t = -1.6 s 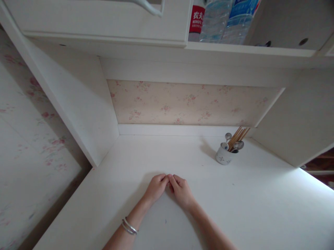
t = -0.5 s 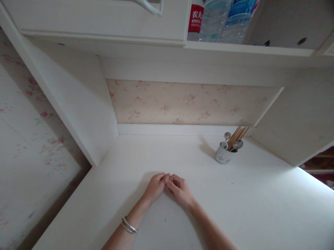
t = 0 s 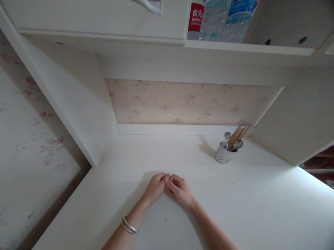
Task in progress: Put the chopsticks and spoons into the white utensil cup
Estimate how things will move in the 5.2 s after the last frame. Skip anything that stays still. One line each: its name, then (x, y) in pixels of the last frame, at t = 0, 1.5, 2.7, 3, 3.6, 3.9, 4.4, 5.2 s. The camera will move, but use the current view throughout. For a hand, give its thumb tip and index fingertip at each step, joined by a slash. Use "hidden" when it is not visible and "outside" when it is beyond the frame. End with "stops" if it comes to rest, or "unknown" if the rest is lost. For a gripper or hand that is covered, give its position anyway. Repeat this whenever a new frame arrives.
white perforated metal utensil cup: (223, 154) (227, 151) (155, 200) (157, 196) (169, 191) (173, 188) (167, 196) (173, 185)
bunch of wooden chopsticks and spoons: (234, 140) (234, 139) (147, 172) (145, 171) (149, 172) (151, 168) (146, 169) (139, 138)
left hand: (170, 174)/(169, 185) (171, 173)/(167, 184) (141, 160)/(153, 158) (142, 162)/(150, 160) (141, 160)/(149, 159) (154, 167)/(152, 158) (149, 158)/(148, 160) (144, 144)/(139, 141)
right hand: (166, 179)/(168, 187) (218, 151)/(236, 152) (164, 198)/(161, 191) (167, 185)/(164, 195) (177, 176)/(171, 187) (181, 173)/(173, 186) (174, 183)/(163, 194) (179, 189)/(166, 193)

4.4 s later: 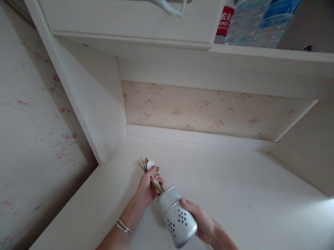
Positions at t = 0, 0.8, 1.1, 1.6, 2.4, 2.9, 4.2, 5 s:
white perforated metal utensil cup: (177, 216) (181, 205) (178, 197) (181, 203) (182, 209) (183, 206) (169, 142) (173, 142)
bunch of wooden chopsticks and spoons: (153, 177) (146, 142) (151, 141) (134, 156) (140, 152) stops
left hand: (156, 165)/(155, 167) (151, 148)/(147, 144) (154, 142)/(150, 142) (144, 150)/(140, 148) (147, 140)/(144, 142) unknown
right hand: (183, 199)/(169, 208) (188, 207)/(172, 208) (187, 203)/(172, 206) (186, 205)/(169, 202) (185, 208)/(169, 202) (187, 206)/(175, 193) (167, 147)/(177, 140) (173, 186)/(174, 193)

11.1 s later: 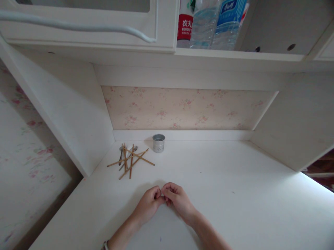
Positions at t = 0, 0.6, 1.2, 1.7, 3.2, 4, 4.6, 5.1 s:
bunch of wooden chopsticks and spoons: (128, 160) (128, 160) (128, 160) (130, 160) (122, 185) (122, 188) (119, 191) (119, 191)
wooden chopstick: (142, 158) (142, 158) (142, 158) (144, 159) (140, 189) (134, 197) (126, 187) (126, 187)
left hand: (164, 198)/(158, 199) (163, 198)/(157, 198) (146, 172)/(143, 174) (142, 149)/(137, 146) (137, 171)/(137, 165) (133, 177)/(132, 175) (158, 193)/(159, 199) (159, 195)/(158, 200)
right hand: (162, 190)/(162, 193) (161, 189)/(162, 194) (160, 191)/(161, 196) (160, 196)/(159, 200) (159, 202)/(156, 205) (158, 201)/(156, 205) (164, 176)/(166, 171) (159, 148)/(161, 140)

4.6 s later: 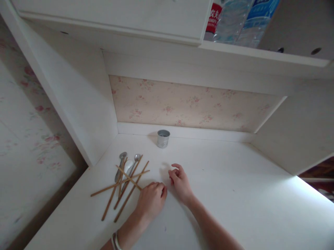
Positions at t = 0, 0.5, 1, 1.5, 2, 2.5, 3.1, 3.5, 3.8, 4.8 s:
white perforated metal utensil cup: (163, 139) (163, 139) (167, 147) (175, 172) stops
wooden chopstick: (131, 180) (131, 180) (131, 180) (131, 180) (131, 180) (133, 185) (131, 194) (146, 158) (166, 141) (170, 154)
left hand: (164, 186)/(164, 192) (165, 188)/(163, 193) (163, 186)/(162, 191) (163, 186)/(162, 190) (164, 185)/(162, 191) (152, 174)/(150, 181) (138, 177)/(133, 186) (159, 156)/(155, 161) (180, 138)/(174, 139) (182, 174)/(170, 155)
right hand: (170, 171)/(171, 166) (164, 143)/(166, 135) (170, 148)/(170, 147) (180, 174)/(178, 172) (182, 182)/(182, 170) (186, 177)/(189, 167) (185, 180)/(185, 171) (182, 184)/(182, 171) stops

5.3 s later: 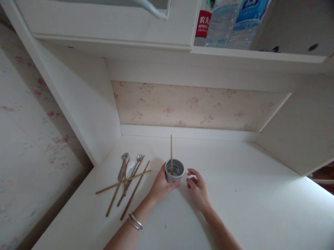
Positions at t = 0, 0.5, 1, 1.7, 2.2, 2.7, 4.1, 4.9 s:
white perforated metal utensil cup: (174, 172) (174, 172) (173, 172) (178, 176) (182, 180) (183, 182) (185, 185) (185, 186)
wooden chopstick: (172, 155) (172, 155) (173, 156) (177, 160) (180, 164) (182, 165) (184, 168) (183, 168)
wooden chopstick: (125, 177) (125, 177) (125, 168) (167, 164) (205, 160) (187, 162) (186, 167) (188, 166)
right hand: (188, 179)/(188, 171) (127, 191)/(123, 190) (121, 181)/(122, 174) unknown

